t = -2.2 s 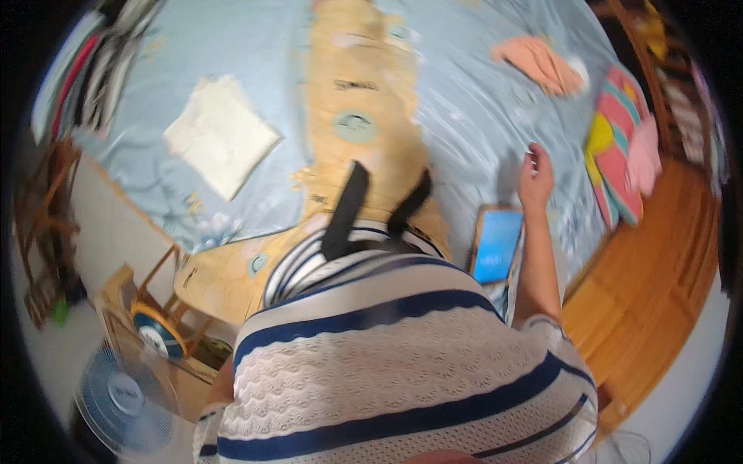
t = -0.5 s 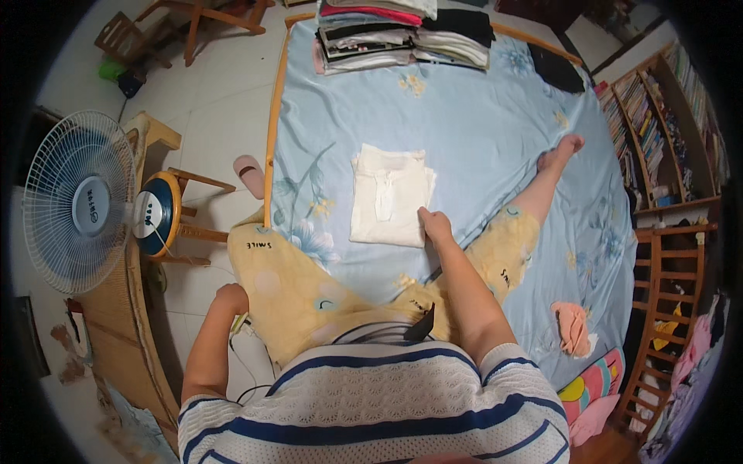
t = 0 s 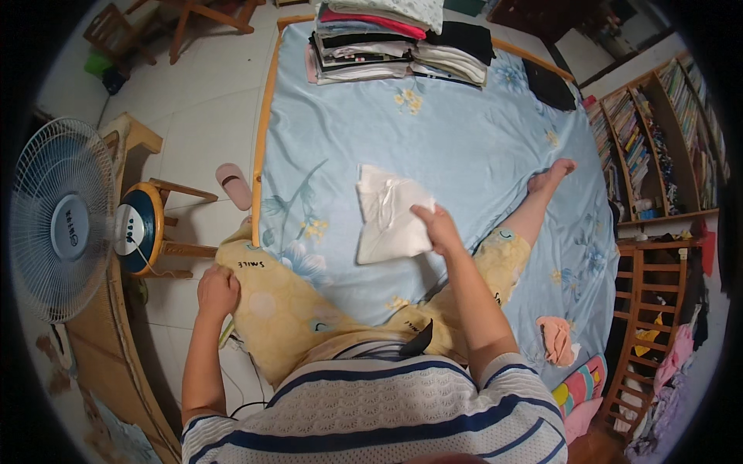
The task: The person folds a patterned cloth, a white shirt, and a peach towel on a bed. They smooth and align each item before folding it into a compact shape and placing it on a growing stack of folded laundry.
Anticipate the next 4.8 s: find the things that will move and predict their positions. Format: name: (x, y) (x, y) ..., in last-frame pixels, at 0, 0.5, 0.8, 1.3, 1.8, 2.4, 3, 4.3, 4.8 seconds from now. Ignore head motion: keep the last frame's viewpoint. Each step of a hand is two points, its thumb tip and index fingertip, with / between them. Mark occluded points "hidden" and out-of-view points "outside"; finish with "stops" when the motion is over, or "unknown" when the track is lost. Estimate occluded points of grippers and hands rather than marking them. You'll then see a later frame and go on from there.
folded cream-white garment: (391, 216) (475, 38) outside outside stops
peach towel: (556, 340) (556, 340) (556, 340) (556, 340) (556, 340) (551, 328) (561, 396) (643, 334) (677, 226)
pink garment with cartoon print: (583, 418) (583, 418) (583, 418) (583, 418) (583, 418) (583, 418) (583, 418) (592, 334) (589, 227)
left hand: (233, 282)/(231, 276) (241, 261)/(243, 253) (241, 257)/(243, 253) (243, 253)/(245, 251) (278, 253)/(278, 251) (535, 430)/(528, 428) (545, 455)/(536, 454) (499, 450)/(502, 443) (480, 329)/(480, 305)
right hand: (414, 206)/(410, 203) (511, 19)/(501, 18) outside (510, 203)/(504, 203) (533, 368)/(531, 367) (551, 338)/(553, 341) (552, 369)/(549, 370) (610, 341)/(607, 332) (658, 259)/(653, 251)

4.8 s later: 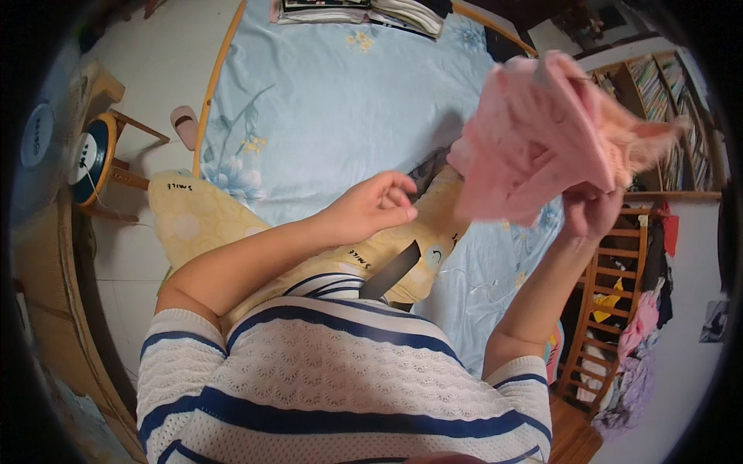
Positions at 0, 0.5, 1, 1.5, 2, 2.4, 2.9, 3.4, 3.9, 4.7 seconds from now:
peach towel: (633, 142) (521, 148) (516, 179) (407, 148) (419, 152) stops
pink garment with cartoon print: (534, 139) (383, 85) (314, 117) (308, 157) (329, 146) (328, 162) (335, 170) (386, 197) (374, 200) (354, 183)
white tissue: (524, 309) (524, 309) (524, 309) (524, 309) (524, 309) (524, 309) (524, 309) (521, 312) (516, 310) (475, 259)
left hand: (414, 217)/(414, 197) (307, 69)/(317, 57) (274, 145)/(288, 137) (345, 187)/(352, 183) (311, 149)/(303, 114) (287, 151)/(294, 149) (274, 71)/(299, 74) (406, 266)/(414, 261) (404, 264)/(410, 259) (466, 259)/(459, 252)
right hand: (614, 161)/(607, 150) (569, 156)/(556, 138) (526, 155)/(527, 151) (422, 164)/(424, 132) (366, 137)/(360, 138) (308, 169)/(363, 127) (414, 191)/(415, 167) (503, 316)/(505, 317) (505, 322)/(504, 326) (479, 276)/(478, 275)

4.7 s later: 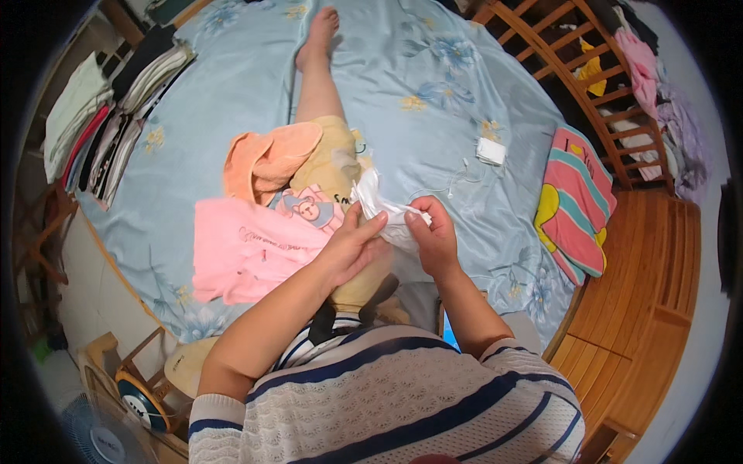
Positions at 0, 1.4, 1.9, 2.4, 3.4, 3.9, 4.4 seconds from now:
white tissue: (385, 211) (239, 246) (354, 215) (287, 215) (288, 435) (302, 432) (303, 431)
small white tissue piece: hidden (371, 157) hidden hidden (328, 265) stops
left hand: (382, 215)/(380, 204) (231, 205)/(239, 221) (348, 194)/(359, 186) (298, 202)/(312, 185) outside outside outside/(223, 462)
right hand: (416, 210)/(416, 208) (400, 116)/(395, 139) (391, 208)/(381, 198) (346, 195)/(355, 147) (243, 458)/(246, 463) (256, 453)/(265, 463) outside

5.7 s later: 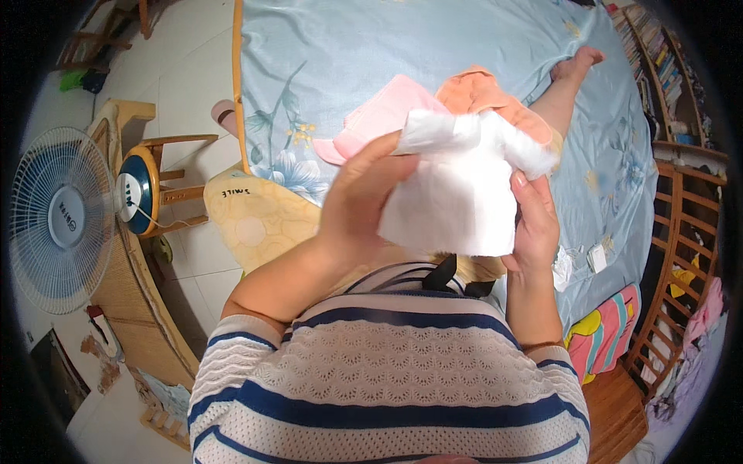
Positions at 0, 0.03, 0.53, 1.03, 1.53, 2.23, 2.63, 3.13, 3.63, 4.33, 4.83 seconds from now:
white tissue: (462, 186) (458, 193) (474, 187) (385, 430) (441, 420) (451, 159) (402, 429) (460, 248) (406, 187) (435, 458) (424, 170)
left hand: (414, 175)/(439, 161) (405, 173)/(433, 162) (457, 217)/(464, 191) (441, 440)/(449, 373) (422, 436)/(399, 420) (431, 198)/(443, 174) (357, 402)/(394, 394) (436, 276)/(443, 261) (403, 225)/(403, 172) (414, 407)/(378, 399) (394, 168)/(379, 137)
right hand: (523, 174)/(502, 157) (525, 176)/(505, 161) (471, 190)/(505, 155) (526, 295)/(548, 259) (545, 332)/(542, 308) (489, 162)/(469, 125) (486, 409)/(440, 401) (482, 241)/(487, 222) (423, 249)/(414, 212) (486, 244)/(512, 204) (438, 196)/(449, 143)

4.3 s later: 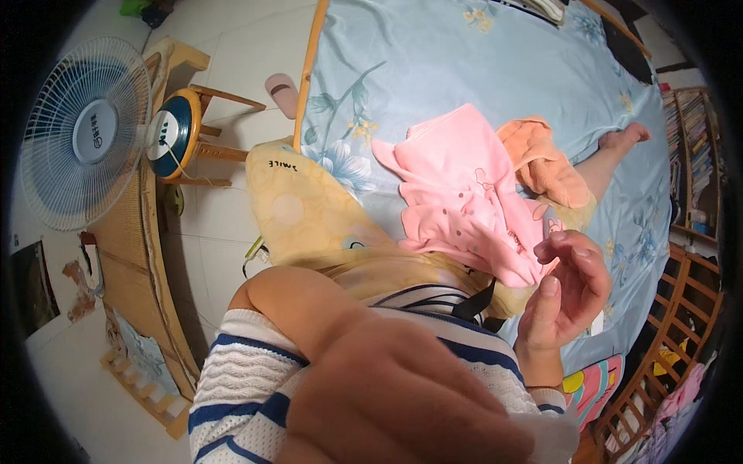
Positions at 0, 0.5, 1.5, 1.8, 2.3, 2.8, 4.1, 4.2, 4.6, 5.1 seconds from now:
pink garment with cartoon print: (464, 195) (464, 195) (464, 195) (464, 195) (464, 195) (464, 195) (460, 189) (460, 191) (413, 158) (510, 196)
white tissue: (546, 438) (503, 200) (554, 387) (454, 138) (237, 120) hidden hidden hidden hidden hidden
left hand: (513, 402)/(514, 386) (481, 191)/(474, 159) (498, 395)/(503, 372) (439, 153)/(436, 146) (235, 129)/(233, 128) (233, 159)/(231, 156) (406, 188)/(396, 178) (406, 176)/(402, 173) (219, 78)/(225, 61) (440, 174)/(437, 143)
right hand: (546, 278)/(576, 249) (507, 227)/(527, 183) (569, 333)/(552, 298) (532, 213)/(526, 187) (521, 219)/(517, 212) (492, 218)/(488, 215) (486, 243)/(492, 221) (488, 235)/(491, 226) (460, 232)/(477, 192) (522, 203)/(522, 180)

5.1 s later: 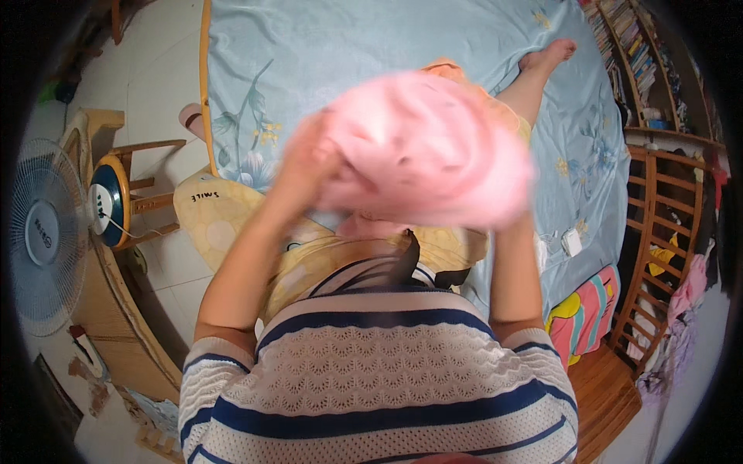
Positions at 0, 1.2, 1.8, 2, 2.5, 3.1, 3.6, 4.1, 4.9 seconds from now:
peach towel: (464, 79) (466, 183) (485, 213) (514, 188) (496, 191) (326, 159) (327, 160) (327, 163) (319, 165)
pink garment with cartoon print: (418, 151) (535, 213) stops
left hand: (346, 151)/(340, 120) (405, 151)/(406, 145) (431, 182)/(433, 170) (443, 194)/(460, 198) (441, 195)/(466, 204) (277, 177)/(272, 174) (289, 178)/(278, 177) (322, 151)/(328, 152) (310, 123)/(318, 119)
right hand: (444, 153)/(439, 130) (521, 167)/(498, 142) (531, 257)/(482, 165) (568, 270)/(525, 187) (547, 194)/(513, 152) (424, 128)/(420, 120) (410, 80)/(418, 77) (386, 111)/(386, 115) (341, 145)/(338, 134)

